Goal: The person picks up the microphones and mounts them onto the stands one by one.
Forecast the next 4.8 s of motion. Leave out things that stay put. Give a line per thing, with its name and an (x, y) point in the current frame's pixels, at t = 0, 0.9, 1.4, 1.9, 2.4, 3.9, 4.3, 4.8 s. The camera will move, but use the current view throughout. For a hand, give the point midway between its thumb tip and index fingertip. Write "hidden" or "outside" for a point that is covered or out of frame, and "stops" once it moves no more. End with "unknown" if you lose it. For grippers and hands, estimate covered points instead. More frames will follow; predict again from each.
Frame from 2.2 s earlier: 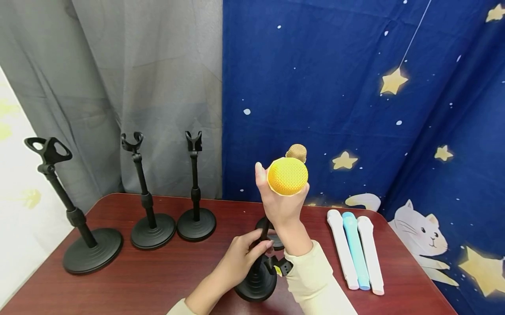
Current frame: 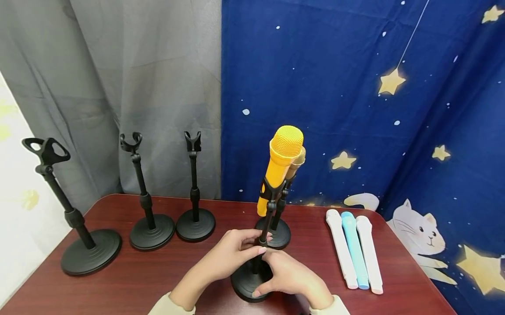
yellow microphone: (278, 168) (278, 168) (278, 168) (278, 168) (278, 168) (276, 170) (269, 199) (269, 199)
black microphone stand: (263, 242) (263, 240) (262, 240) (262, 240) (262, 241) (261, 242) (259, 251) (259, 251)
right hand: (247, 272) (246, 282) (246, 282) (247, 283) (247, 282) stops

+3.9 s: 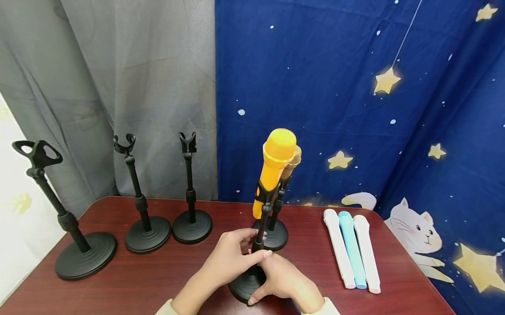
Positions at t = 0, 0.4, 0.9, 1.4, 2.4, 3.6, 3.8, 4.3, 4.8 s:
yellow microphone: (272, 171) (265, 200) stops

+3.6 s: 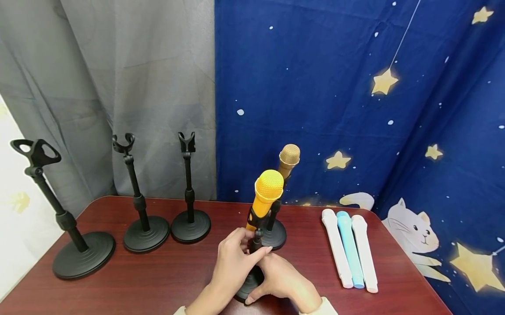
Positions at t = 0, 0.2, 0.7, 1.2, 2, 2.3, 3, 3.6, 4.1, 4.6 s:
yellow microphone: (264, 199) (264, 200) (264, 199) (263, 200) (259, 202) (260, 202) (249, 196) (244, 184) (243, 179) (242, 177)
black microphone stand: (253, 252) (253, 252) (254, 252) (253, 252) (251, 253) (252, 253) (244, 246) (239, 233) (238, 226) (238, 224)
left hand: (260, 245) (259, 245) (259, 248) (261, 249) (237, 281) (235, 289) (233, 276) (229, 264) (228, 259) (228, 256)
right hand: (240, 279) (239, 279) (240, 277) (241, 281) (243, 287) (241, 288) (232, 276) (229, 260) (230, 252) (229, 252)

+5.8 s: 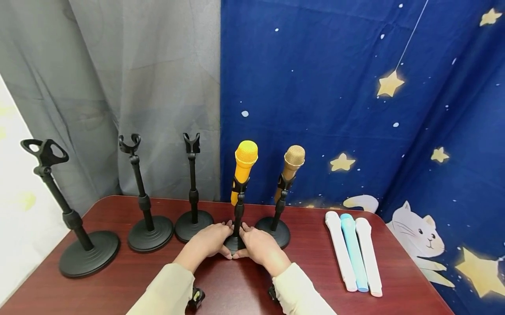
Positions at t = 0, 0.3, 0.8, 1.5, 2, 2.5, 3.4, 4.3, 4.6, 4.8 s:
left hand: (228, 247) (228, 249) (229, 248) (226, 245) (189, 215) (185, 196) (192, 185) stops
right hand: (231, 243) (230, 244) (229, 245) (241, 252) (282, 248) (315, 232) (329, 240) (335, 247) stops

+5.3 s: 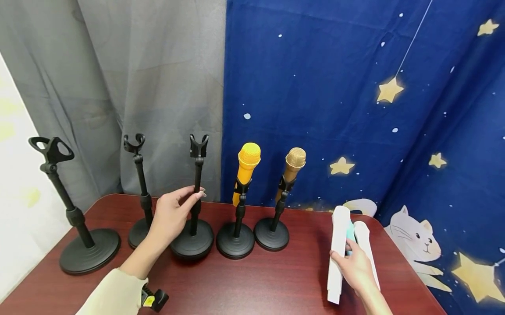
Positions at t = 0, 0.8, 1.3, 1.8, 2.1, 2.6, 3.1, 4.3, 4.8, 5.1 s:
black microphone stand: (196, 204) (242, 232) (260, 249) (271, 262) stops
white microphone: (338, 252) (334, 230) (323, 220) (322, 220) (319, 220) (315, 216) (317, 202) (294, 184) stops
left hand: (198, 192) (246, 223) (267, 240) (278, 262) (278, 264) (278, 268) stops
right hand: (334, 246) (328, 222) (311, 210) (305, 211) (305, 212) (307, 208) (307, 202) (274, 186) (264, 191) (265, 190)

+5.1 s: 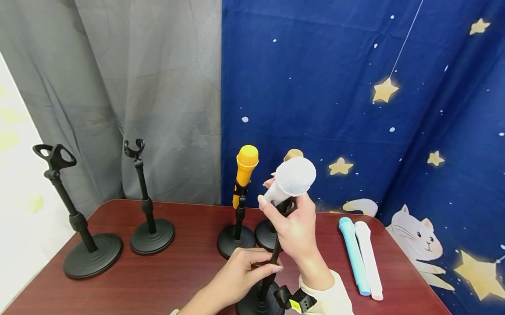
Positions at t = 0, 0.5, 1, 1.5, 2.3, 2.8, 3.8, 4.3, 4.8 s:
white microphone: (287, 184) (286, 184) (286, 188) (287, 193) (292, 201) (288, 196) stops
right hand: (262, 190) (261, 190) (260, 191) (261, 198) (262, 204) (264, 211) (250, 298) (250, 306) (249, 306)

